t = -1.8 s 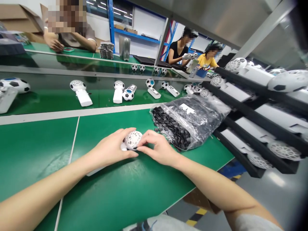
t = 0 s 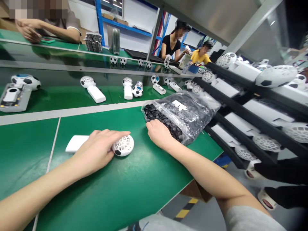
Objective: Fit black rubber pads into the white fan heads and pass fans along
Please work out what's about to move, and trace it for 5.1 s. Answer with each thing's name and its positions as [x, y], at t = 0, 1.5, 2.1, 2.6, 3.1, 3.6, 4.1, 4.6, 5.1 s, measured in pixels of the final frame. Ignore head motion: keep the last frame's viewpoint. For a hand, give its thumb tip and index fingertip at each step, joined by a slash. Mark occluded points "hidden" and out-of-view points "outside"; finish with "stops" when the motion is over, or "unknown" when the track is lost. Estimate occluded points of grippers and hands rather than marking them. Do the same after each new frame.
white soccer-ball handheld fan: [105, 145] [105, 139] [113, 136] [111, 138] [108, 139] [117, 136] [119, 137] [105, 136] [104, 141]
black rubber pad: [117, 152] [111, 151] hidden hidden hidden hidden hidden hidden hidden
black rubber pad: hidden [124, 150] [116, 151] [110, 153] [110, 153] hidden hidden hidden hidden
black rubber pad: hidden hidden [150, 134] [136, 149] [122, 151] [123, 151] [121, 153] [104, 149] [98, 151]
black rubber pad: hidden hidden hidden hidden hidden hidden hidden [133, 137] [113, 146]
left hand: [111, 148]/[129, 134] [128, 157]/[126, 132] [120, 156]/[128, 136] [111, 158]/[128, 139] [126, 159]/[128, 144] [124, 154]/[126, 140] [126, 154]/[124, 140] [108, 153]/[116, 136] [101, 156]/[115, 139]
right hand: [149, 129]/[147, 131] [146, 134]/[146, 132] [157, 137]/[149, 135] [138, 150]/[134, 150] [122, 152]/[124, 151] [124, 145]/[130, 144] [158, 125]/[156, 127] [132, 141]/[130, 139] [115, 146]/[114, 147]

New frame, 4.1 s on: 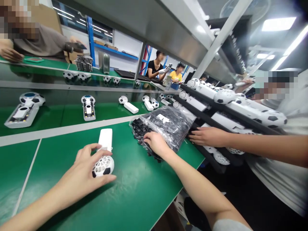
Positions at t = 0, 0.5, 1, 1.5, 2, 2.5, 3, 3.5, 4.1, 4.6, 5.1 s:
white soccer-ball handheld fan: [104, 154] [91, 154] [90, 160] [97, 154] [102, 102] [98, 107] stops
white soccer-ball handheld fan: hidden hidden [173, 95] [173, 95] [155, 129] [123, 166] [57, 180] [65, 181] [76, 178] [72, 180] [66, 182]
black rubber pad: [107, 171] [89, 168] [82, 171] hidden hidden hidden hidden hidden hidden hidden hidden
black rubber pad: hidden [120, 153] [99, 164] [99, 166] hidden hidden hidden hidden hidden hidden hidden
black rubber pad: hidden hidden hidden hidden hidden hidden hidden [130, 152] [126, 158] [110, 168] [99, 174]
left hand: [113, 171]/[110, 157] [93, 173]/[102, 154] [86, 177]/[101, 157] [97, 168]/[100, 159] [103, 111]/[100, 105] [116, 174]/[133, 152] [94, 176]/[96, 148] [98, 175]/[99, 148] [99, 174]/[102, 149] [100, 175]/[105, 149] [104, 172]/[105, 150]
right hand: [145, 139]/[143, 140] [118, 157]/[117, 156] [101, 164]/[100, 165] [96, 167]/[101, 165] [156, 141]/[159, 129] [130, 177]/[127, 155] [149, 143]/[142, 139] [130, 153]/[128, 153] [127, 160]/[125, 158] [113, 167]/[110, 170] [102, 173]/[101, 173]

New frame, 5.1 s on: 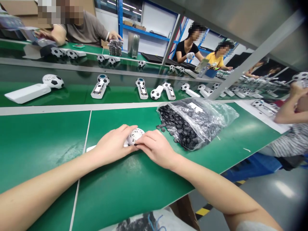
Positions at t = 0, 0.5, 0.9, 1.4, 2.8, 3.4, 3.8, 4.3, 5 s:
white soccer-ball handheld fan: [123, 142] [125, 140] [126, 139] [122, 142] [122, 131] [127, 130] [134, 130] stops
black rubber pad: [136, 145] [136, 144] [135, 143] [136, 147] [127, 142] [126, 142] hidden hidden hidden
black rubber pad: hidden hidden hidden hidden [139, 141] [137, 145] [129, 146] [129, 146] hidden
black rubber pad: hidden hidden hidden hidden hidden hidden [160, 133] [140, 145] [140, 144]
left hand: [138, 145]/[138, 128] [141, 146]/[138, 132] [142, 144]/[137, 133] [130, 144]/[140, 130] [142, 143]/[137, 128] [141, 149]/[140, 131] [133, 151]/[144, 135] [143, 150]/[145, 135] [143, 147]/[144, 136]
right hand: [138, 145]/[136, 145] [138, 145]/[137, 129] [136, 144]/[138, 130] [159, 127]/[158, 126] [140, 139]/[140, 129] [162, 131]/[161, 129] [162, 131]/[158, 132] [142, 144]/[140, 143] [139, 145]/[142, 138]

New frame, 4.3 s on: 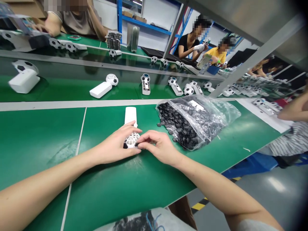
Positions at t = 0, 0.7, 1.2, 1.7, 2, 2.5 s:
white soccer-ball handheld fan: [131, 130] [131, 130] [131, 130] [129, 128] [135, 132] [138, 135]
black rubber pad: [137, 145] [137, 144] [135, 145] [118, 141] [114, 141] hidden
black rubber pad: hidden hidden hidden [149, 129] [126, 141] [126, 142]
left hand: [140, 151]/[142, 135] [140, 147]/[141, 136] [134, 148]/[140, 137] [119, 145]/[131, 130] [120, 149]/[132, 128] [125, 144]/[130, 134]
right hand: [139, 144]/[137, 144] [136, 145]/[140, 137] [157, 125]/[156, 124] [150, 129]/[147, 128] [131, 141]/[126, 145] [126, 142]/[129, 138]

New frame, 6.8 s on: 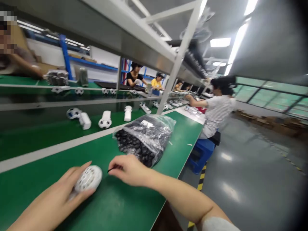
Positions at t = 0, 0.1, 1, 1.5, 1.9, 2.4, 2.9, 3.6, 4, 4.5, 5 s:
white soccer-ball handheld fan: [78, 188] [81, 185] [71, 197] [74, 194] [62, 196] [59, 187] [59, 187] [57, 188] [63, 183] [68, 178] [73, 179]
black rubber pad: [110, 171] [108, 173] [87, 191] [93, 189] [84, 193] [78, 192] [77, 192] [75, 193] hidden hidden hidden
black rubber pad: hidden hidden hidden hidden hidden [99, 177] [102, 173] [91, 184] [91, 188] [82, 192] [72, 203]
black rubber pad: hidden hidden hidden hidden hidden hidden hidden hidden hidden [109, 178] [87, 192]
right hand: [110, 172]/[109, 173] [108, 175]/[108, 175] [89, 193]/[94, 167] [111, 159]/[111, 154] [123, 154]/[124, 153] [103, 177]/[95, 182] [104, 174]/[98, 177] [91, 185]/[93, 183] [108, 171]/[109, 166] [110, 178]/[110, 177] [90, 192]/[90, 190]

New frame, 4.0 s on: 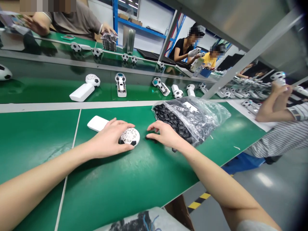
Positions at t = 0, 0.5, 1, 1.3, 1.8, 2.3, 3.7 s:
white soccer-ball handheld fan: [116, 132] [118, 129] [122, 131] [124, 130] [125, 130] [125, 127] [132, 130]
black rubber pad: [133, 143] [127, 143] [121, 147] hidden hidden hidden hidden
black rubber pad: hidden [144, 142] [132, 145] [132, 144] [133, 144] [130, 143] hidden
left hand: [135, 147]/[135, 130] [132, 146]/[133, 128] [131, 151]/[137, 136] [134, 148]/[137, 139] [134, 149]/[136, 141] [131, 148]/[136, 140] [128, 145]/[130, 132]
right hand: [145, 136]/[146, 133] [146, 142]/[145, 142] [134, 146]/[134, 145] [132, 146]/[137, 142] [132, 145]/[137, 143] [134, 144]/[139, 139] [126, 140]/[126, 141]

